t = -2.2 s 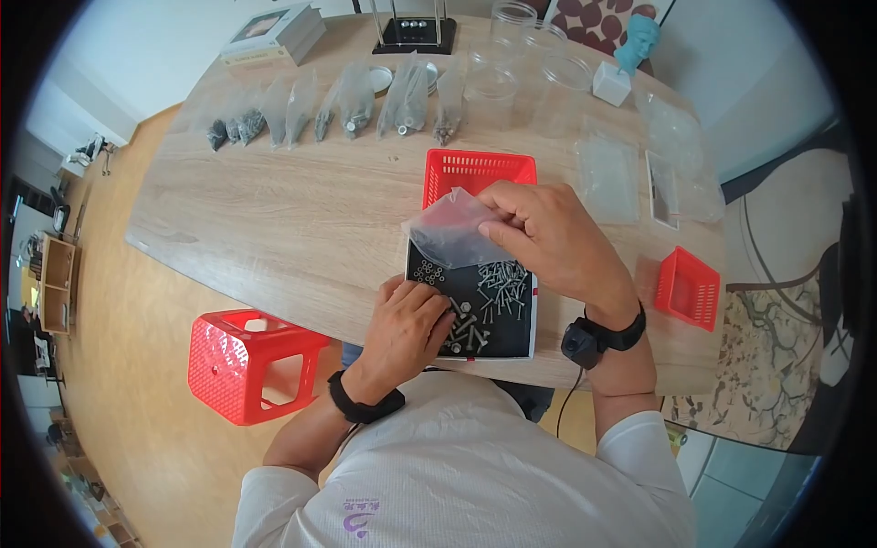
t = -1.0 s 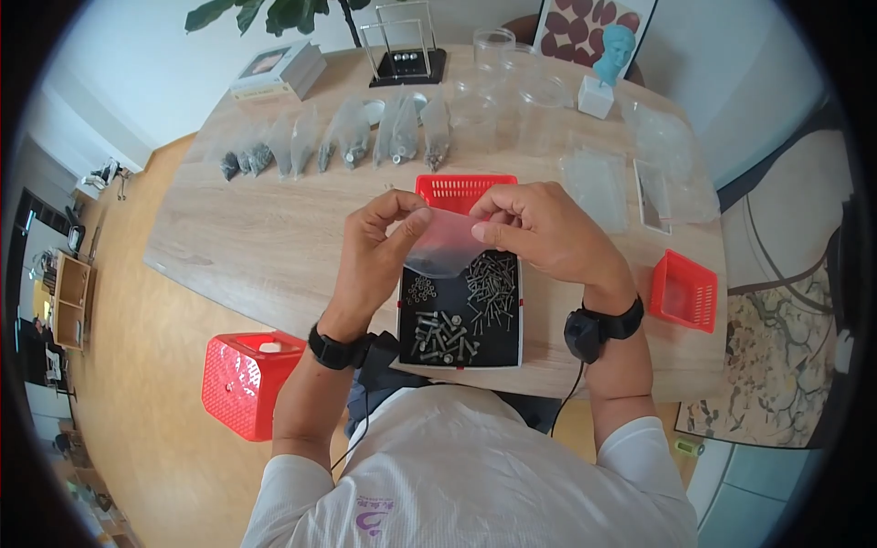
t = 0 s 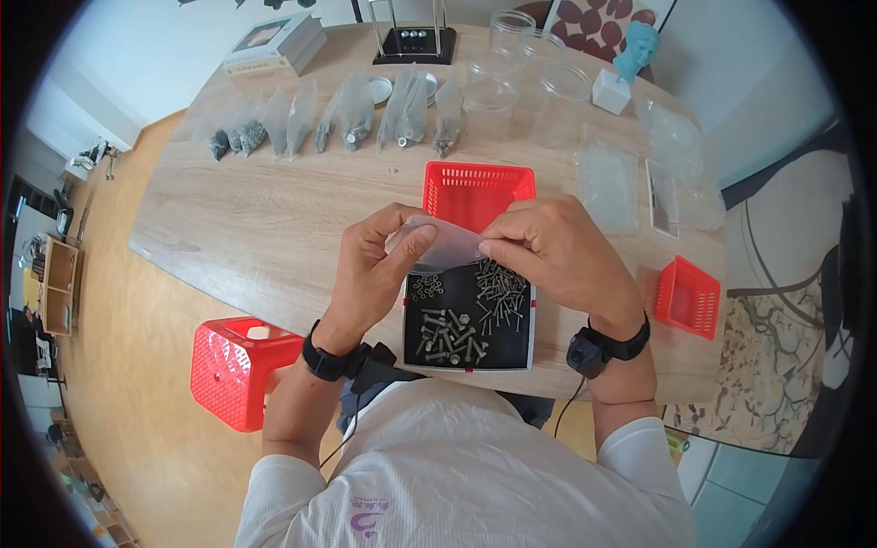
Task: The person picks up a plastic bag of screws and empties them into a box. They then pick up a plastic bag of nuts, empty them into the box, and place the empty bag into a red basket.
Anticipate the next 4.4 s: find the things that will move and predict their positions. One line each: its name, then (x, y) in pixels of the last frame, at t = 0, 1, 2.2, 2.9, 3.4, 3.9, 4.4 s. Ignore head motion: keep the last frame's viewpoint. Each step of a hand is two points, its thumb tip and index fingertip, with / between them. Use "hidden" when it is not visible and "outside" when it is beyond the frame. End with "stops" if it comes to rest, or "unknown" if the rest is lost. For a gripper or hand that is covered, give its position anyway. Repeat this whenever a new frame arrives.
small clear plastic zip bag: (444, 245) (493, 231) (499, 198) (476, 206) (473, 221) (465, 216) (473, 186)
left hand: (432, 230)/(436, 232) (475, 226)/(469, 231) (449, 222)/(458, 226) (409, 204)/(417, 218) (460, 219)/(448, 217) (460, 204)/(458, 205) (447, 191)/(448, 185)
right hand: (490, 247)/(500, 244) (506, 197)/(509, 185) (558, 137)/(552, 149) (585, 126)/(574, 137) (474, 205)/(485, 191) (494, 196)/(498, 190) (494, 203)/(499, 189)

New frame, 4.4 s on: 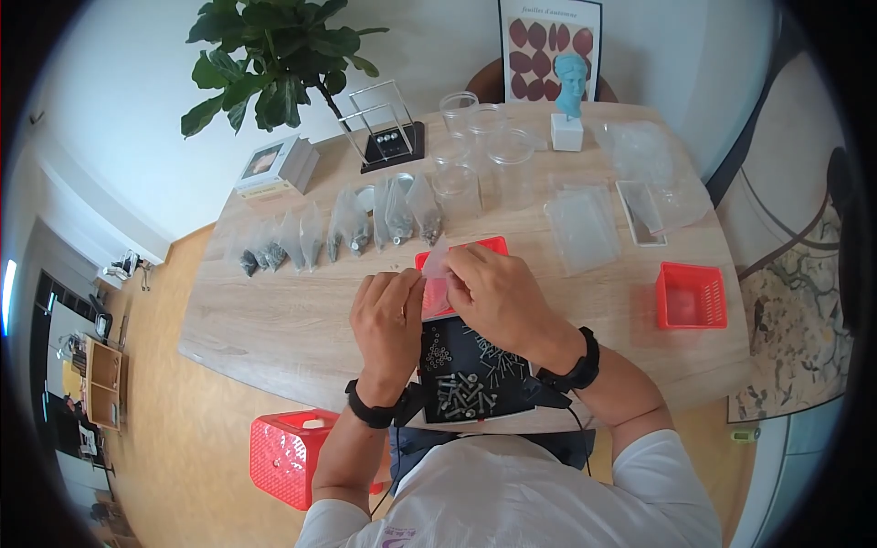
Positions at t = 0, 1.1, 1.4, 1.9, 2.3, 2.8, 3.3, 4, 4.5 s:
left hand: (417, 280)/(416, 275) (410, 286)/(416, 273) (403, 279)/(411, 271) (398, 288)/(396, 280) (408, 285)/(402, 274) (411, 294)/(409, 291) (413, 293)/(426, 280) (432, 296)/(434, 267) (435, 309)/(442, 285)
right hand: (455, 279)/(454, 268) (456, 262)/(463, 260) (449, 266)/(451, 269) (452, 258)/(448, 271) (454, 250)/(458, 265) (434, 271)/(443, 289) (442, 279)/(452, 267) (466, 284)/(462, 277) (465, 302)/(473, 301)

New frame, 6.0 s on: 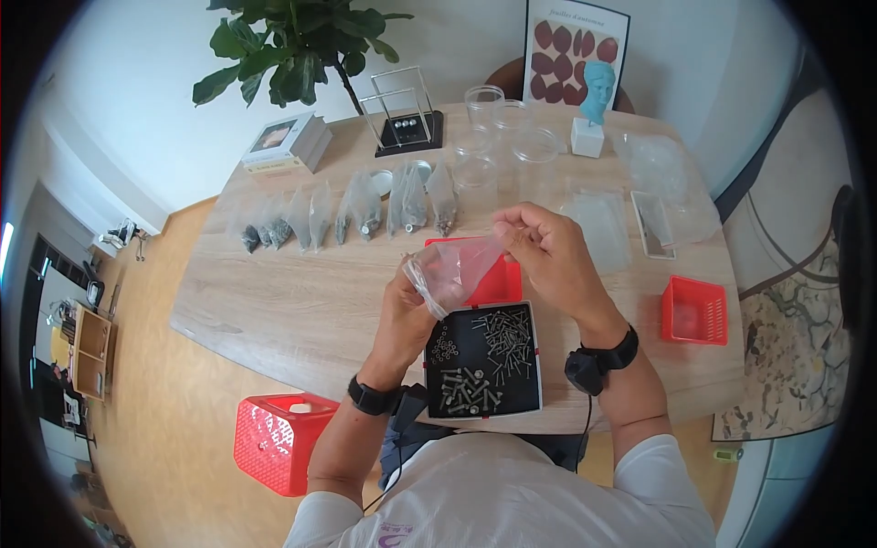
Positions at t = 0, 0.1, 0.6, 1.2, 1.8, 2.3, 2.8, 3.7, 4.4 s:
small metal nuts: (444, 348) (444, 348) (444, 348) (444, 348) (444, 348) (444, 348) (444, 348) (444, 348) (461, 279)
left hand: (458, 282)/(454, 249) (451, 279)/(450, 252) (460, 286)/(458, 247) (442, 296)/(436, 275) (436, 334)/(445, 325) (447, 346)/(448, 343) (441, 341)/(448, 335) (434, 341)/(432, 337) (452, 357)/(456, 345)
right hand: (498, 231)/(499, 230) (493, 232)/(491, 233) (505, 218)/(506, 233) (484, 240)/(490, 227) (479, 279)/(494, 262) (469, 297)/(484, 285) (472, 354)/(477, 341) (467, 348)/(462, 344) (463, 281)/(467, 277)

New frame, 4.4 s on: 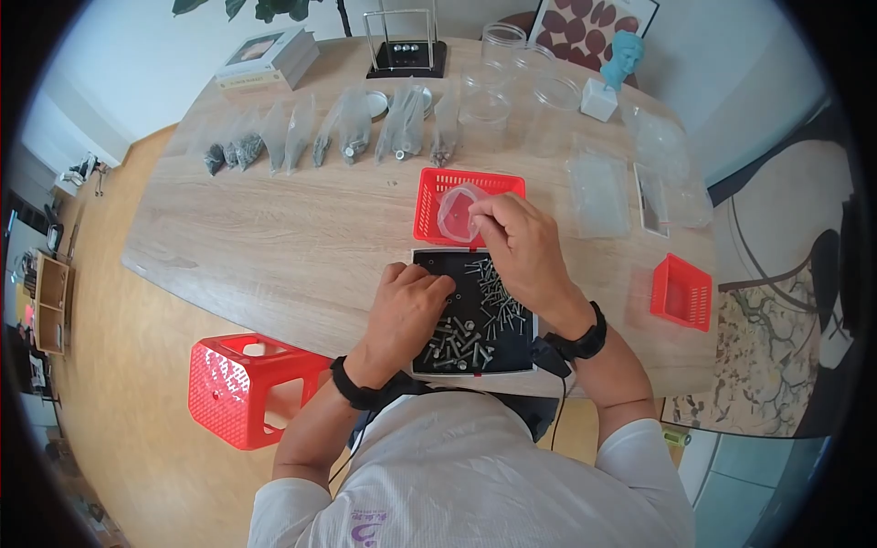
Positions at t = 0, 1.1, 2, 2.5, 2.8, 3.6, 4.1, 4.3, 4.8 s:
left hand: (442, 304)/(449, 291) (436, 269)/(435, 269) (441, 251)/(457, 235) (424, 280)/(435, 273) (427, 306)/(433, 293) (434, 298)/(439, 298) (445, 269)/(445, 269) (469, 233)/(472, 225) (425, 246)/(431, 238)
right hand: (476, 220)/(480, 216) (460, 297)/(459, 293) (474, 239)/(480, 233) (463, 288)/(465, 279) (448, 307)/(451, 298) (488, 224)/(495, 221) (498, 220)/(503, 217) (483, 271)/(490, 266) (448, 302)/(449, 294)

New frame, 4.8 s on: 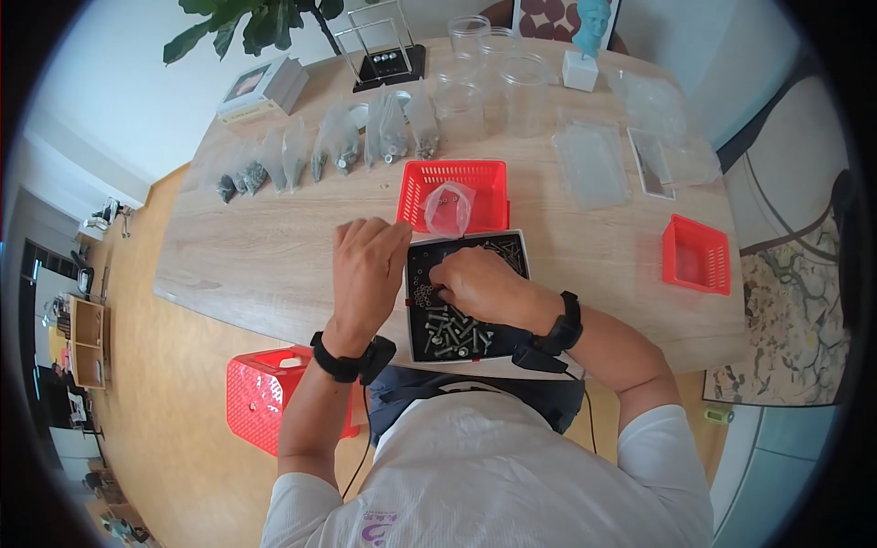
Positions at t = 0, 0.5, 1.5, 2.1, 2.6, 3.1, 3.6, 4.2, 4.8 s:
left hand: (405, 238)/(409, 229) (426, 271)/(430, 265) (427, 272)/(436, 267) (425, 272)/(434, 267) (424, 273)/(431, 265) (425, 255)/(422, 249) (425, 227)/(421, 218) (411, 270)/(422, 260) (419, 266)/(423, 262)
right hand: (444, 291)/(445, 284) (459, 256)/(467, 251) (465, 206)/(481, 206) (474, 207)/(486, 211) (478, 215)/(490, 218) (477, 211)/(489, 209) (483, 207)/(500, 207) (441, 290)/(437, 287) (445, 283)/(450, 278)

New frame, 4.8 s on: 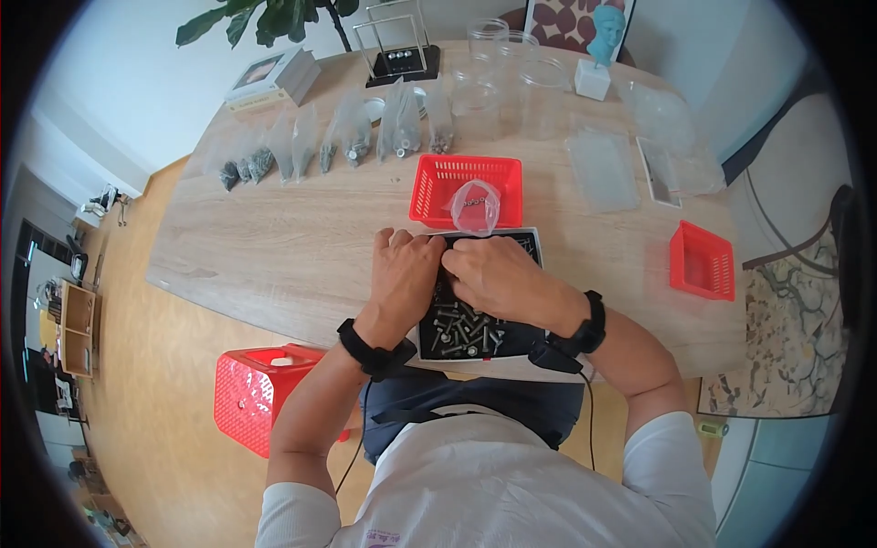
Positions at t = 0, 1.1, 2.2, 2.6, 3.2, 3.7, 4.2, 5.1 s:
left hand: (429, 261)/(434, 257) (468, 206)/(472, 197) (427, 276)/(435, 260) (428, 268)/(435, 258) (425, 264)/(433, 260) (439, 229)/(435, 225) (441, 215)/(441, 205) (434, 266)/(439, 260)
right hand: (458, 278)/(463, 274) (510, 184)/(511, 183) (452, 287)/(455, 281) (455, 276)/(460, 269) (497, 183)/(498, 184) (498, 186)/(500, 187) (486, 208)/(489, 210) (463, 284)/(462, 281)

